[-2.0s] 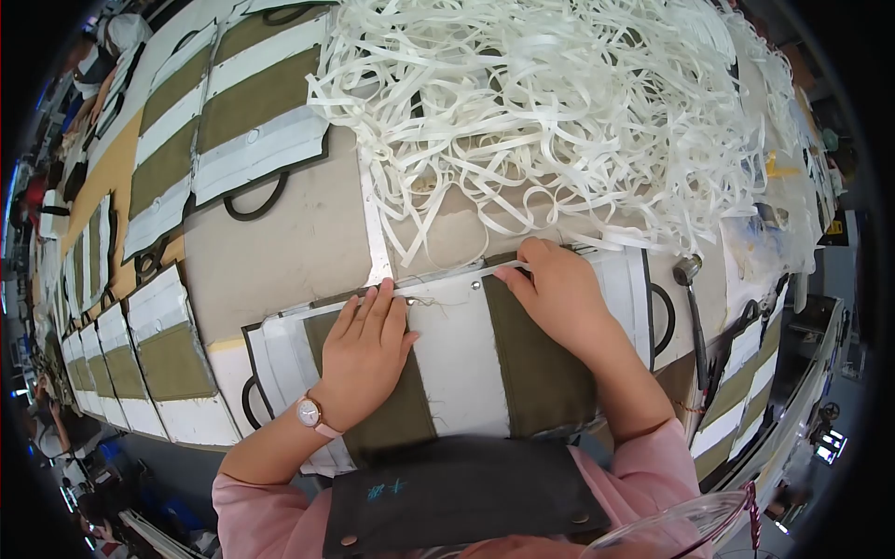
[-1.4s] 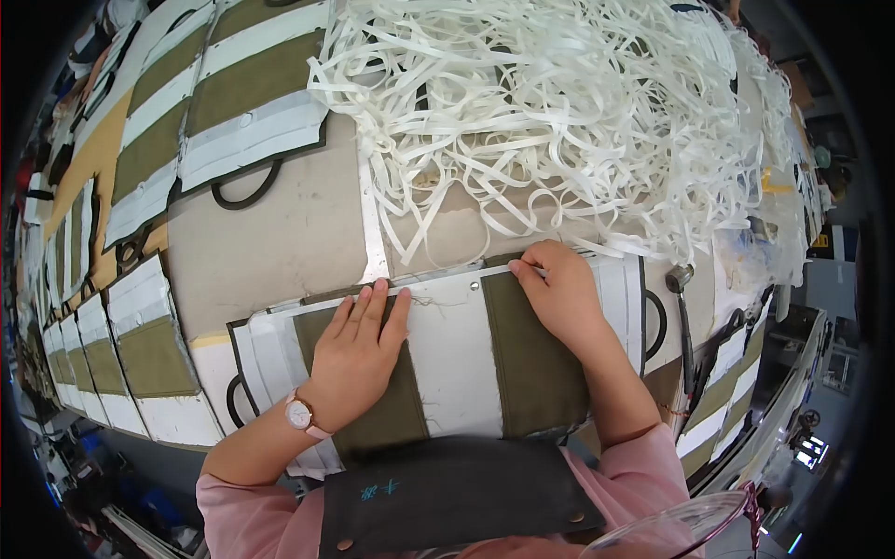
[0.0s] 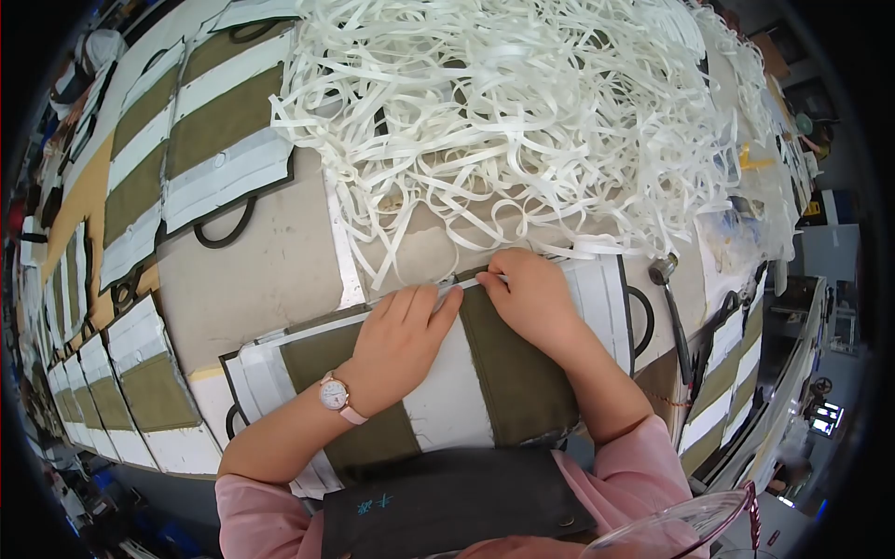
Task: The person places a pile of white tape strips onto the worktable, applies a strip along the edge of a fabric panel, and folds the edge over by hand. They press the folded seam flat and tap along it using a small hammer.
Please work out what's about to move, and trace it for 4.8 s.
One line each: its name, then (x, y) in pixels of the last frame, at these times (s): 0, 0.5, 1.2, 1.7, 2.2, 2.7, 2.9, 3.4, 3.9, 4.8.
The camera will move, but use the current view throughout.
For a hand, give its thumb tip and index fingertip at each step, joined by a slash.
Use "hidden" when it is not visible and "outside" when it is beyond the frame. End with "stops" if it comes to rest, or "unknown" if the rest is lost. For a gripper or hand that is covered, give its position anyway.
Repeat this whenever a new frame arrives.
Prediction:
olive and white striped fabric panel: (442, 366) (449, 370) (452, 372) (462, 372) (461, 376) (462, 376) (462, 376) (460, 375) (446, 386) (346, 407)
thin white tape strip: (434, 291) (432, 291) (432, 290) (437, 288) (433, 289) (436, 286) (437, 285) (439, 285) (428, 302) (313, 330)
left hand: (435, 324)/(456, 290) (448, 326)/(458, 290) (466, 318)/(478, 278) (503, 314)/(522, 274) (529, 306)/(545, 262) (532, 310)/(549, 267) (539, 311)/(560, 266) (540, 305)/(562, 261) (359, 411)/(349, 356) (275, 403)/(244, 363)
right hand: (483, 277)/(497, 281) (541, 265)/(550, 270) (536, 263)/(548, 268) (576, 257)/(579, 254) (583, 257)/(586, 254) (585, 285)/(581, 262) (585, 286)/(582, 261) (578, 285)/(580, 256) (558, 298)/(564, 275) (258, 350)/(248, 345)

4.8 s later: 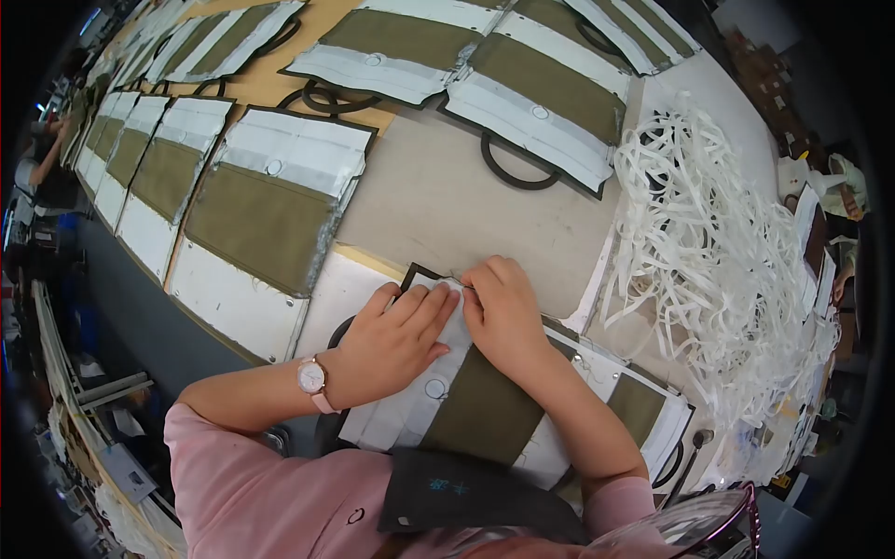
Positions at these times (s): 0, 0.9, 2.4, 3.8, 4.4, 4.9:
olive and white striped fabric panel: (538, 405) (537, 404) (553, 413) (569, 425) (551, 424) (558, 417)
thin white tape strip: (562, 328) (560, 334) (575, 343) (587, 355) (585, 354) (582, 346)
left hand: (436, 350)/(452, 296) (415, 302)/(421, 287) (433, 333)/(456, 296) (439, 332)/(449, 288) (461, 352)/(472, 303) (456, 348)/(465, 300)
right hand: (470, 295)/(467, 283) (471, 298)/(460, 284) (472, 295)/(476, 290) (467, 317)/(459, 296) (487, 302)/(489, 295) (500, 313)/(498, 297)

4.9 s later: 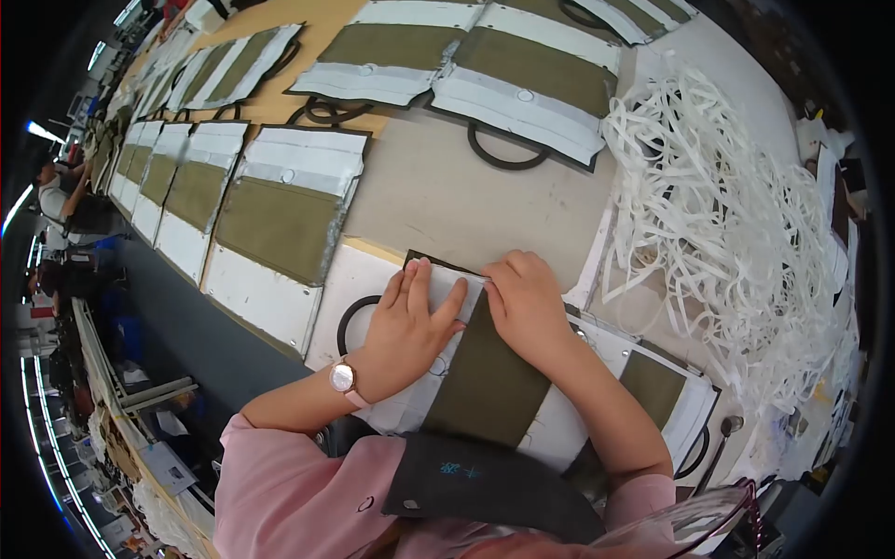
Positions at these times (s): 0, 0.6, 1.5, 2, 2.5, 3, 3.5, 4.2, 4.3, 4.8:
olive and white striped fabric panel: (557, 394) (556, 388) (566, 401) (572, 403) stops
thin white tape strip: (579, 320) (573, 316) (585, 323) (598, 328) (605, 330) (605, 332) (606, 331) (607, 333) (606, 334) hidden
left hand: (456, 326)/(458, 279) (454, 314)/(461, 268) (478, 332)/(495, 290) (475, 318)/(488, 282) (495, 354)/(514, 304) (485, 350)/(495, 294) (494, 346)/(510, 296) (496, 323)/(514, 292) (489, 325)/(511, 295) (524, 353)/(548, 311)
right hand: (494, 290)/(490, 275) (491, 310)/(484, 289) (508, 291)/(507, 284) (521, 312)/(522, 299) (541, 316)/(541, 302) (544, 319)/(542, 313) (531, 303)/(530, 292) (536, 326)/(530, 309) (546, 319)/(544, 306) (564, 322)/(566, 311)

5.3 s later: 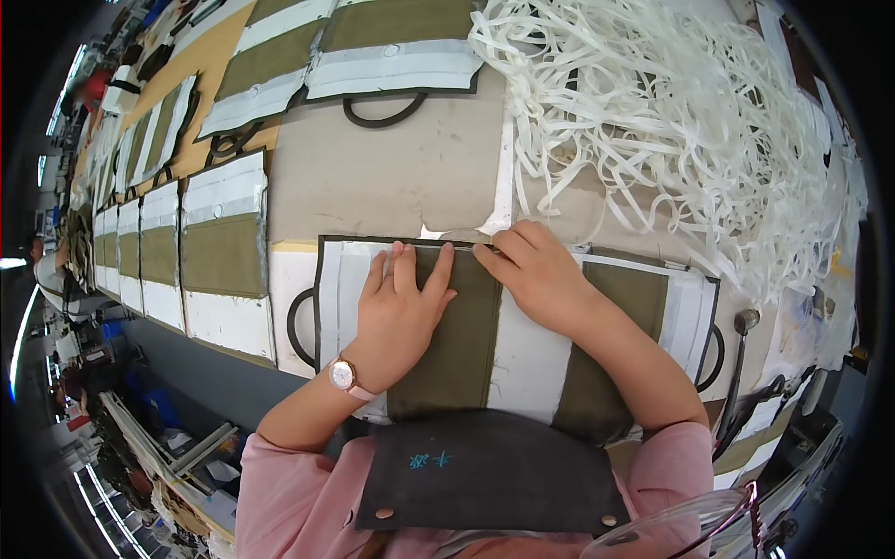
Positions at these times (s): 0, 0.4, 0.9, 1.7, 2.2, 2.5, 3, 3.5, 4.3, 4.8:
left hand: (446, 291)/(450, 249) (460, 291)/(464, 245) (470, 303)/(480, 257) (471, 291)/(485, 253) (488, 280)/(496, 245) (504, 280)/(503, 238) (520, 281)/(529, 246) (515, 288)/(531, 263) (559, 301)/(588, 275) (552, 293)/(566, 276)
right hand: (504, 275)/(485, 253) (498, 277)/(480, 255) (518, 261)/(510, 245) (512, 286)/(501, 265) (554, 257)/(546, 247) (552, 261)/(545, 252) (557, 260)/(552, 254) (580, 284)/(566, 268) (593, 258)/(593, 257) (600, 291)/(591, 272)

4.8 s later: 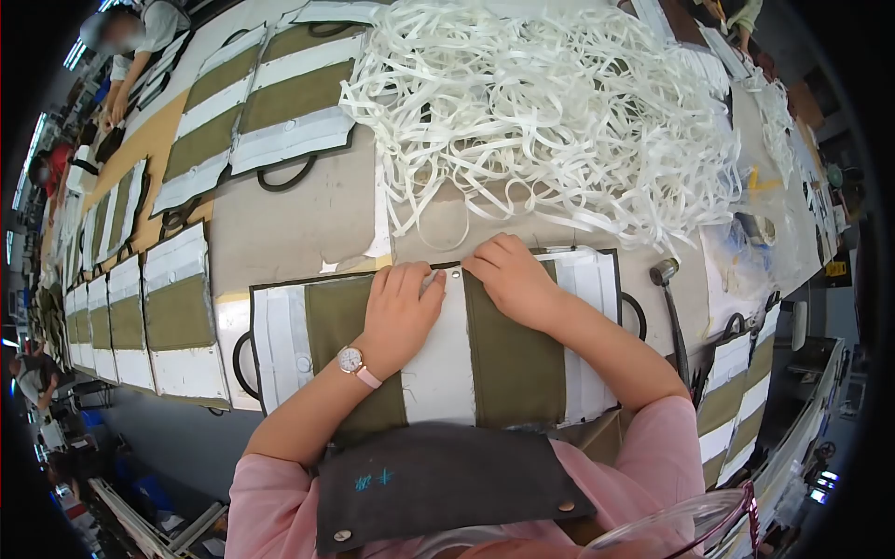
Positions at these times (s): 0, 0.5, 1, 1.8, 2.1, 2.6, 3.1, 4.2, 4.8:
left hand: (438, 293)/(442, 274) (443, 291)/(456, 265) (474, 309)/(490, 272) (473, 310)/(491, 271) (472, 309)/(488, 270) (469, 307)/(486, 269) (464, 310)/(478, 269) (460, 300)/(468, 259) (461, 297)/(479, 265)
right hand: (482, 282)/(467, 267) (498, 267)/(487, 255) (514, 274)/(509, 263) (507, 275)/(498, 261) (512, 277)/(506, 262) (515, 276)/(508, 260) (519, 271)/(513, 259) (503, 263)/(497, 260) (510, 280)/(490, 265)

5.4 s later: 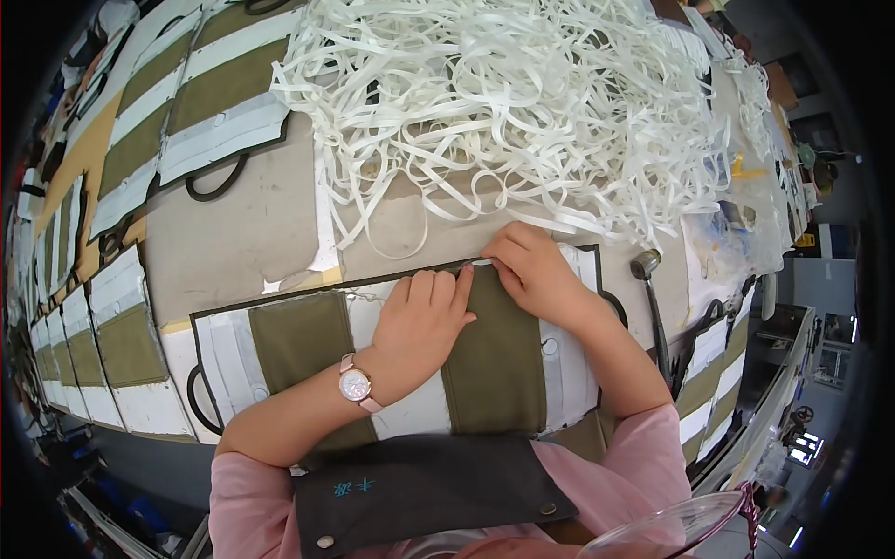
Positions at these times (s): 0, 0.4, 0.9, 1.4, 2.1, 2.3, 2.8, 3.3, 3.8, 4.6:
left hand: (463, 322)/(473, 271) (465, 322)/(478, 270) (466, 324)/(477, 270) (469, 326)/(477, 269) (465, 327)/(474, 271) (466, 329)/(469, 272) (461, 317)/(473, 269) (439, 307)/(453, 268) (478, 313)/(493, 266) (482, 301)/(492, 262)
right hand: (499, 265)/(490, 256) (510, 282)/(499, 260) (517, 274)/(508, 254) (512, 272)/(512, 262) (509, 266)/(514, 259) (511, 263)/(514, 254) (508, 267)/(496, 255) (510, 280)/(501, 270) (521, 258)/(520, 248) (534, 276)/(520, 266)

